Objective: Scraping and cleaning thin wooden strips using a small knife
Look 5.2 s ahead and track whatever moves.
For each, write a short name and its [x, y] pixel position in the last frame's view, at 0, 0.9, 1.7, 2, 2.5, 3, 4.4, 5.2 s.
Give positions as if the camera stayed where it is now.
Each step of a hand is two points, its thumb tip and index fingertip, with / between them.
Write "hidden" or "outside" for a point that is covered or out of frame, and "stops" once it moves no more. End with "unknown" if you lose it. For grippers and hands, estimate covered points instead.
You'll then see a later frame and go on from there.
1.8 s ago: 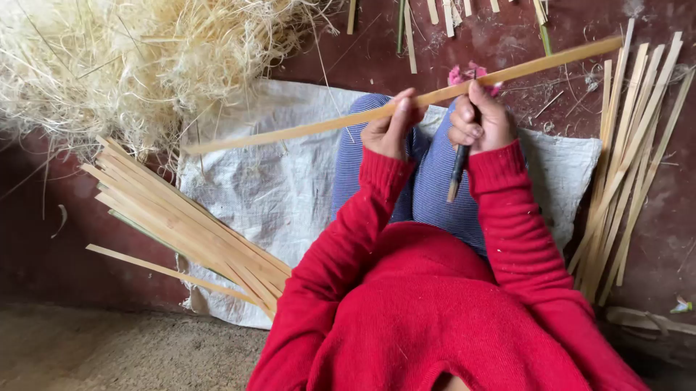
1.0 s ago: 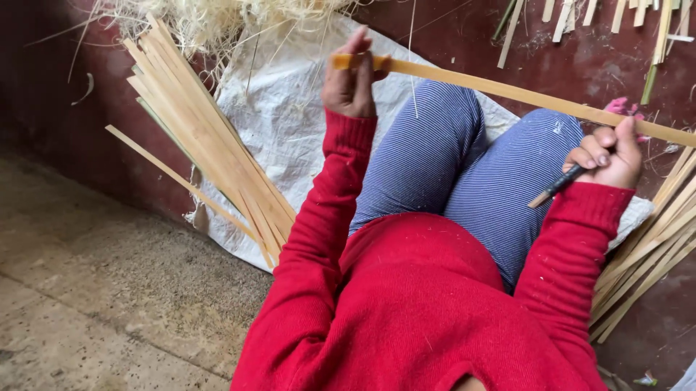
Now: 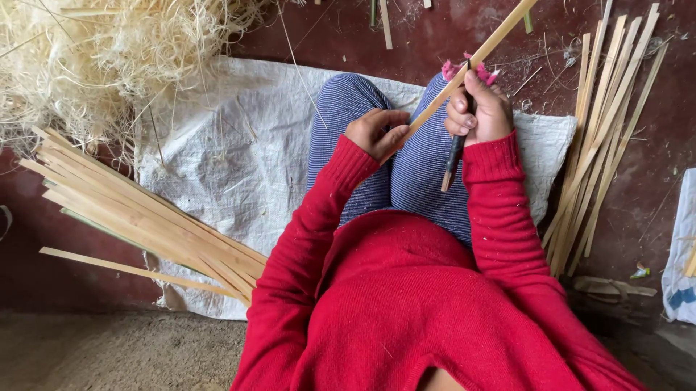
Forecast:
thin wooden strip: [435, 105] [392, 103] [402, 117] [373, 96] [383, 94] [385, 110] [376, 102] [364, 106]
small black-handled knife: [457, 143] [425, 146] [467, 114] [437, 126] [422, 142] [446, 123] [420, 139] [405, 143]
left hand: [406, 127]/[406, 115] [393, 112]/[396, 115] [395, 125]/[405, 129] [380, 89]/[390, 89] [393, 111]/[395, 114] [394, 116]/[379, 131] [386, 111]/[376, 125] [363, 112]/[367, 128]
right hand: [467, 63]/[461, 101] [394, 104]/[393, 102] [451, 61]/[443, 60] [425, 71]/[408, 63] [381, 101]/[372, 100] [416, 64]/[407, 68] [383, 104]/[366, 97] [366, 110]/[362, 105]

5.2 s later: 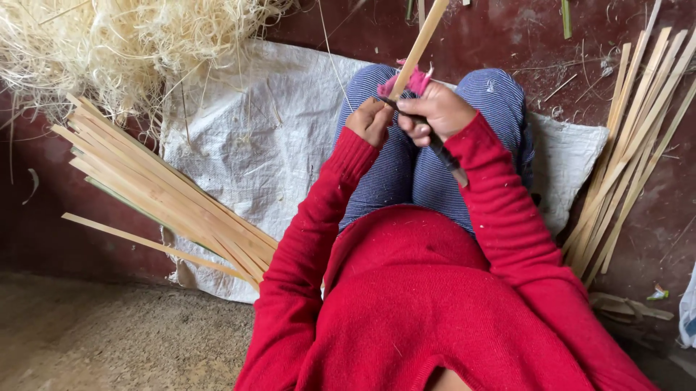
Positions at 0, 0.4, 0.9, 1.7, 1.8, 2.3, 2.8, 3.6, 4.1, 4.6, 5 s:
thin wooden strip: [391, 100] [376, 124] [357, 162] [387, 96] [393, 95] [407, 113] [371, 107] [382, 92] [385, 98] [378, 106] [367, 114]
small black-handled knife: [433, 139] [438, 111] [462, 85] [428, 112] [431, 118] [454, 115] [447, 107] [428, 129] [431, 133] [427, 128] [453, 106]
left hand: [391, 105]/[392, 122] [382, 110]/[391, 134] [367, 151]/[373, 177] [376, 103]/[363, 81] [374, 75]/[335, 36] [329, 36]/[316, 18] [380, 93]/[396, 78] [387, 95]/[396, 93] [394, 105]/[389, 122] [392, 105]/[385, 135] [371, 113]/[376, 119]
right hand: [397, 103]/[393, 97] [398, 80]/[389, 64] [430, 41]/[424, 35] [397, 47]/[371, 34] [398, 55]/[374, 42] [443, 50]/[402, 46] [446, 42]/[414, 47] [389, 95]/[375, 86] [393, 98]/[376, 93] [396, 83]/[390, 92] [425, 51]/[411, 41]

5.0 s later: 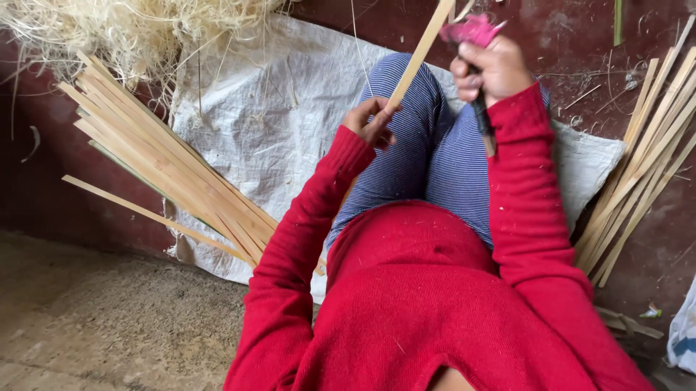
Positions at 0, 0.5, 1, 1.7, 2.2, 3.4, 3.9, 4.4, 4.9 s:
thin wooden strip: [390, 106] [390, 94] [400, 86] [382, 89] [407, 88] [440, 135] [467, 102] [420, 149] [480, 98]
small black-handled knife: [480, 106] [435, 136] [446, 128] [446, 117] [451, 141] [522, 150] [484, 157] [514, 141] [577, 149]
left hand: [394, 106]/[398, 112] [392, 101]/[403, 86] [408, 96]/[399, 112] [388, 87]/[397, 89] [415, 94]/[405, 112] [448, 143]/[440, 140] [466, 108]/[459, 109] [421, 149]/[418, 151] [482, 107]/[467, 107]
right hand: [458, 47]/[445, 35] [397, 94]/[383, 73] [408, 86]/[390, 78] [418, 68]/[416, 70] [416, 90]/[417, 91] [529, 101]/[532, 109] [476, 112]/[479, 118] [524, 86]/[528, 89] [606, 79]/[591, 92]

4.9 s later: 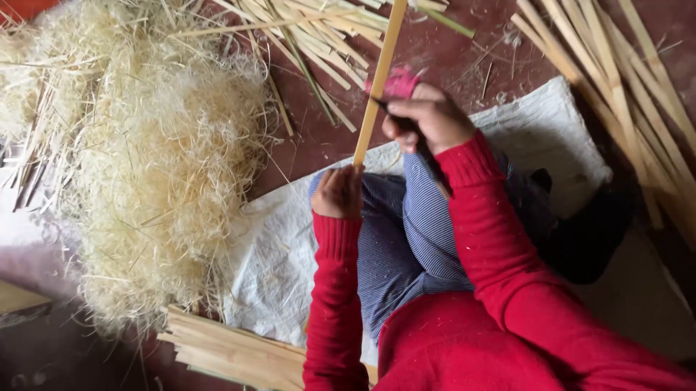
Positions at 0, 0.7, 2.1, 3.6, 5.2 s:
thin wooden strip: [358, 163] [330, 208] [326, 190] [296, 210] hidden
small black-handled knife: [422, 147] [403, 170] [385, 171] [395, 160] [395, 164]
left hand: [363, 167]/[358, 173] [336, 206]/[334, 210] [331, 186]/[332, 186] [301, 204]/[299, 205] unknown
right hand: [383, 103]/[386, 114] [361, 132]/[355, 129] [343, 145]/[347, 146] [365, 122]/[371, 127] [370, 128]/[366, 126]

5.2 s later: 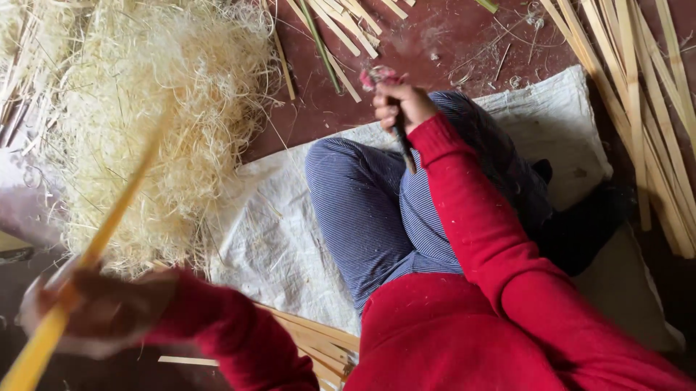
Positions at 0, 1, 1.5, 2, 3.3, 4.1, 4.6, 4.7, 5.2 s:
thin wooden strip: hidden [332, 111] [347, 116] [335, 137] [340, 138] [322, 237] [314, 175] [324, 157] [342, 159]
small black-handled knife: [399, 128] [402, 125] [398, 131] [384, 135] [391, 146] [419, 109] [394, 133] [384, 143] [398, 136]
right hand: [377, 87]/[373, 84] [381, 83]/[380, 83] [373, 91]/[365, 93] [359, 97]/[361, 104] [358, 111]/[351, 115] [399, 74]/[395, 72] [364, 102]/[350, 101] [351, 115]/[343, 119] [362, 113]/[358, 108]

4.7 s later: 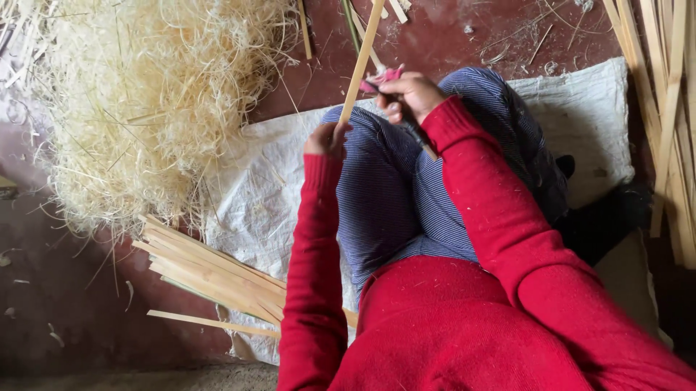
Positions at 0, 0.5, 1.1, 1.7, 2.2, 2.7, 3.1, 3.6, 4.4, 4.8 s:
thin wooden strip: [340, 128] [358, 133] [344, 159] [320, 192] [320, 127] [357, 125] [362, 130] [354, 118] [350, 131] [358, 145]
small black-handled knife: [407, 121] [422, 115] [433, 109] [460, 85] [455, 88] [432, 113] [420, 115] [400, 134] [418, 115] [427, 115]
left hand: [345, 123]/[351, 133] [354, 143]/[353, 148] [320, 198]/[322, 199] [284, 236]/[290, 240] [320, 138]/[332, 135] [360, 129]/[360, 118] [365, 132]/[373, 126] [355, 122]/[363, 113] [350, 132]/[359, 135] [355, 151]/[361, 163]
right hand: [377, 86]/[367, 90] [387, 85]/[384, 79] [401, 79]/[393, 72] [439, 45]/[429, 42] [446, 36]/[440, 45] [406, 66]/[411, 78] [395, 72]/[393, 76] [361, 100]/[371, 112] [397, 74]/[387, 65] [397, 76]/[384, 77]

